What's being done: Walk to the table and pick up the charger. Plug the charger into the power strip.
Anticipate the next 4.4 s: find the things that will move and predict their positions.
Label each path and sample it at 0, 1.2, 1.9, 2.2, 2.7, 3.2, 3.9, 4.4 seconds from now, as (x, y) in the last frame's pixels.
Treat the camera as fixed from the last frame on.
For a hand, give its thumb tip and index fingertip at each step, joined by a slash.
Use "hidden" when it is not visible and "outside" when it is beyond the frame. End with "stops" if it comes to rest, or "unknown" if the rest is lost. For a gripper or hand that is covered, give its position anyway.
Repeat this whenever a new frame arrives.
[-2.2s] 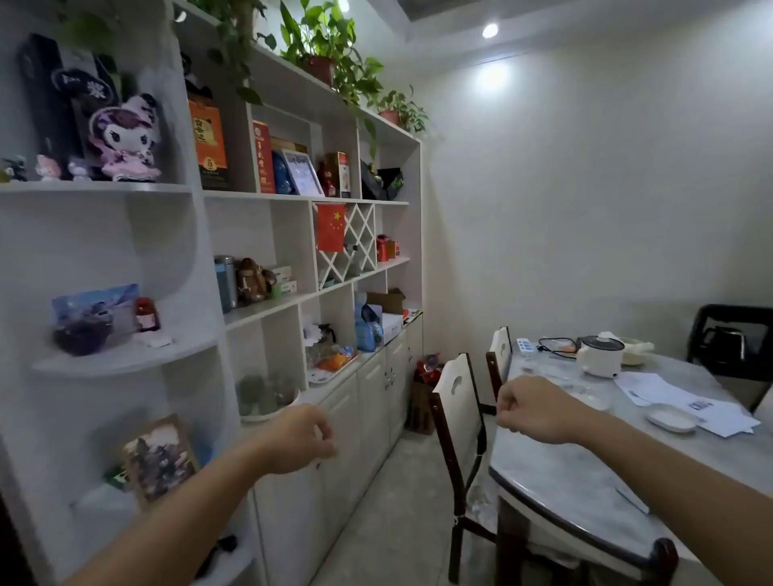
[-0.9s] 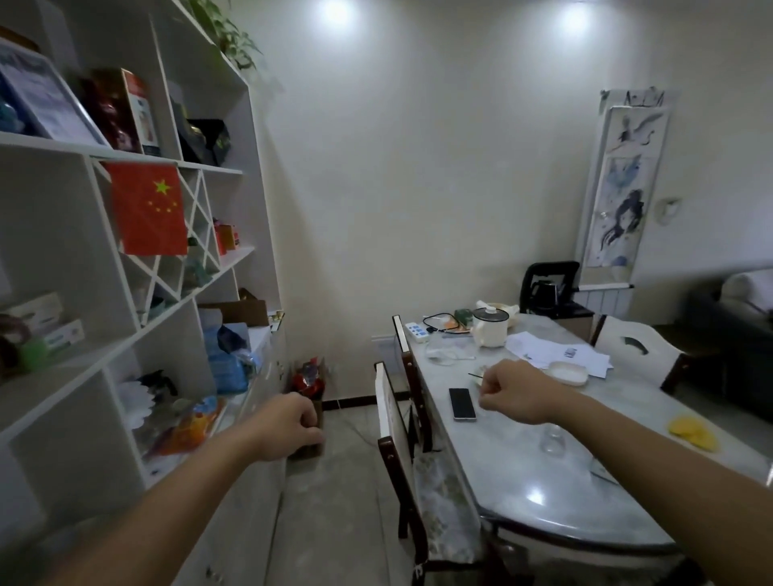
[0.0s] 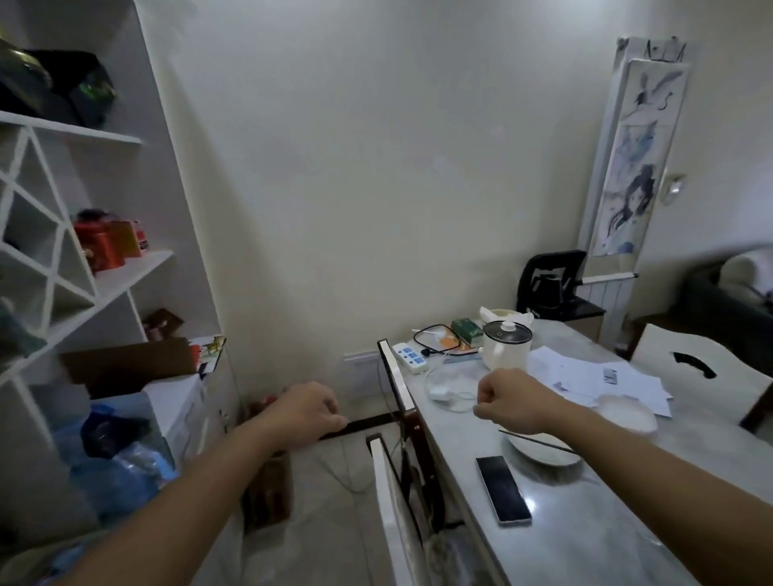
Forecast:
white charger adapter: (442, 394) (442, 394) (442, 394) (442, 394) (444, 399) (443, 363) (444, 329) (437, 342)
white power strip with blue sockets: (409, 356) (409, 356) (409, 356) (409, 356) (409, 356) (409, 356) (407, 346) (406, 334)
white charging cable: (452, 378) (452, 378) (452, 378) (452, 378) (452, 378) (441, 334) (416, 340) (410, 350)
left hand: (347, 419)/(339, 420) (405, 317)/(402, 317) (423, 336)/(424, 339) (432, 353)/(437, 355) (437, 391)/(447, 382) (433, 355)/(441, 356) (416, 340)/(423, 344) (424, 330)/(428, 333)
right hand: (478, 407)/(488, 413) (451, 333)/(457, 339) (448, 349)/(449, 353) (451, 362)/(451, 367) (453, 381)/(454, 382) (437, 353)/(449, 348) (434, 321)/(440, 327) (433, 330)/(438, 337)

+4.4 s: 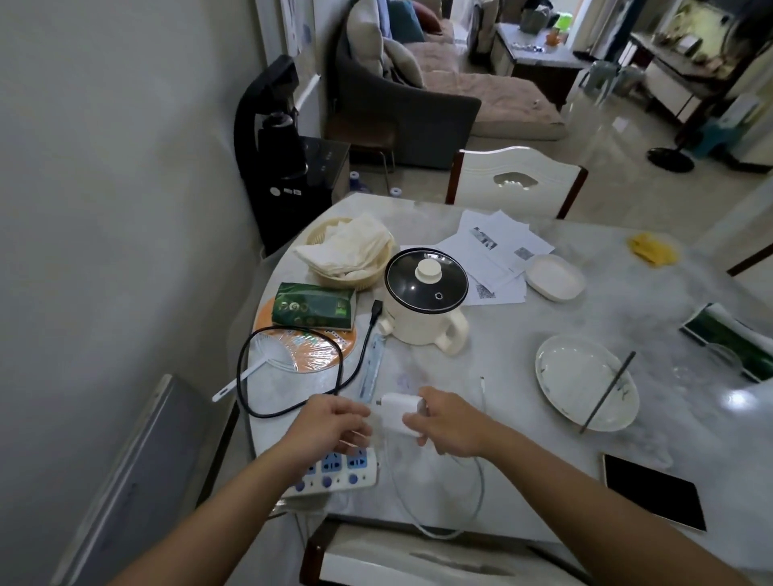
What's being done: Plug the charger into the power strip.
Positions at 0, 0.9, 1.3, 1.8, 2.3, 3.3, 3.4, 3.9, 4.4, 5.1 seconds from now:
white charger adapter: (401, 412) (386, 453) (378, 448) (369, 444) (366, 440) (358, 431) (372, 424) (374, 419) (380, 423) (373, 430)
white power strip with blue sockets: (332, 470) (337, 459) (335, 457) (333, 455) (334, 457) (347, 457) stops
white charging cable: (453, 520) (442, 528) (432, 522) (435, 426) (433, 422) (421, 486) (439, 492) (442, 473) (429, 455) (423, 454)
left hand: (356, 419)/(364, 413) (331, 496)/(322, 441) (334, 491)/(326, 438) (334, 491)/(326, 436) (335, 490)/(326, 436) (343, 480)/(340, 426) (343, 480)/(340, 424) (337, 472)/(339, 421) stops
right hand: (404, 414)/(412, 410) (387, 453)/(400, 444) (372, 444)/(388, 442) (356, 444)/(369, 442) (357, 443)/(368, 435) (362, 435)/(375, 420) (382, 438)/(384, 418) (372, 417)/(382, 415) (387, 441)/(371, 406) (375, 448)/(370, 412)

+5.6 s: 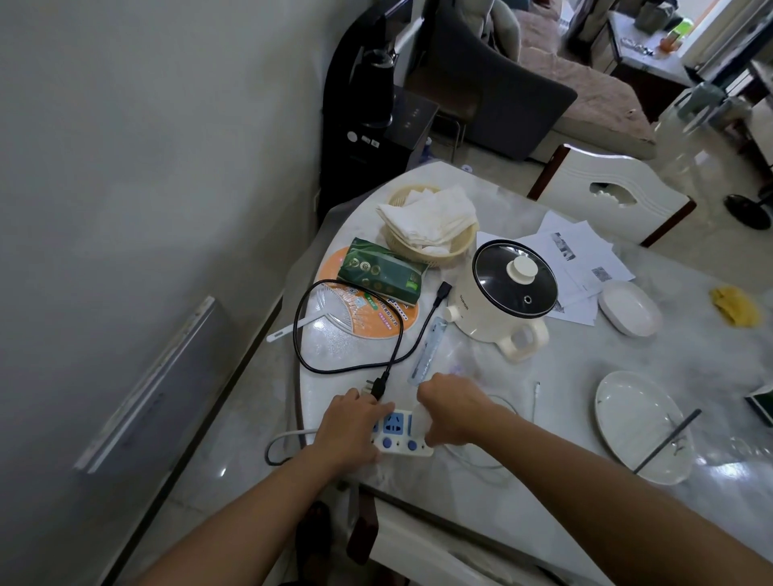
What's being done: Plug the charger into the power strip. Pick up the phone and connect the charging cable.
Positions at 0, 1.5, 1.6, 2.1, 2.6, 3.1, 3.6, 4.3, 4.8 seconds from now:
white power strip with blue sockets: (394, 433) (399, 434) (403, 435) (432, 439) stops
black smartphone: (699, 552) (699, 552) (699, 552) (699, 552) (680, 547) (675, 555) (690, 507) (640, 414) (626, 408)
white charging cable: (486, 462) (546, 425) (546, 425) (546, 425) (473, 396) (466, 400) (490, 410) (489, 420) (479, 419)
left hand: (384, 448)/(391, 399) (383, 451)/(393, 406) (385, 452)/(393, 412) (542, 369)/(545, 373) (564, 422)/(544, 399) (557, 410)/(549, 411) (601, 436)/(611, 435) (608, 433)/(621, 444) (604, 434)/(615, 439)
right hand: (421, 440)/(425, 403) (422, 439)/(427, 397) (426, 417)/(432, 369) (713, 523)/(746, 546) (689, 582)/(693, 528) outside/(689, 548) (676, 529)/(701, 494) (650, 408)/(631, 402) (633, 403)/(621, 396)

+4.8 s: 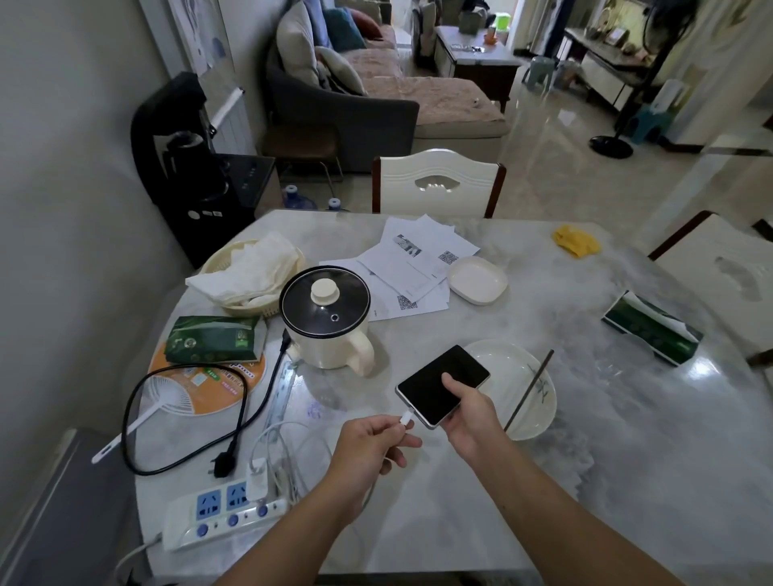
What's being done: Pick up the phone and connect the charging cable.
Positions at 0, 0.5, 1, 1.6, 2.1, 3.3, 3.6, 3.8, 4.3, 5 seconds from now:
black smartphone: (442, 385) (437, 385) (427, 384) (410, 421) (408, 432) stops
white charging cable: (307, 457) (304, 456) (305, 458) (308, 458) (332, 480) stops
left hand: (402, 426)/(415, 426) (396, 439)/(409, 443) (397, 445)/(410, 451) (389, 475)/(383, 492) (234, 502)/(237, 522) (272, 509)/(210, 474) (271, 506)/(214, 480) (269, 506)/(214, 479) (267, 507)/(212, 480) (267, 510)/(209, 485)
right hand: (439, 379)/(436, 376) (434, 379)/(434, 372) (422, 382)/(421, 374) (406, 426)/(402, 410) (408, 447)/(409, 431) (442, 509)/(459, 464) (444, 509)/(461, 461) (443, 508)/(460, 461) (444, 507)/(458, 462) (443, 509)/(456, 466)

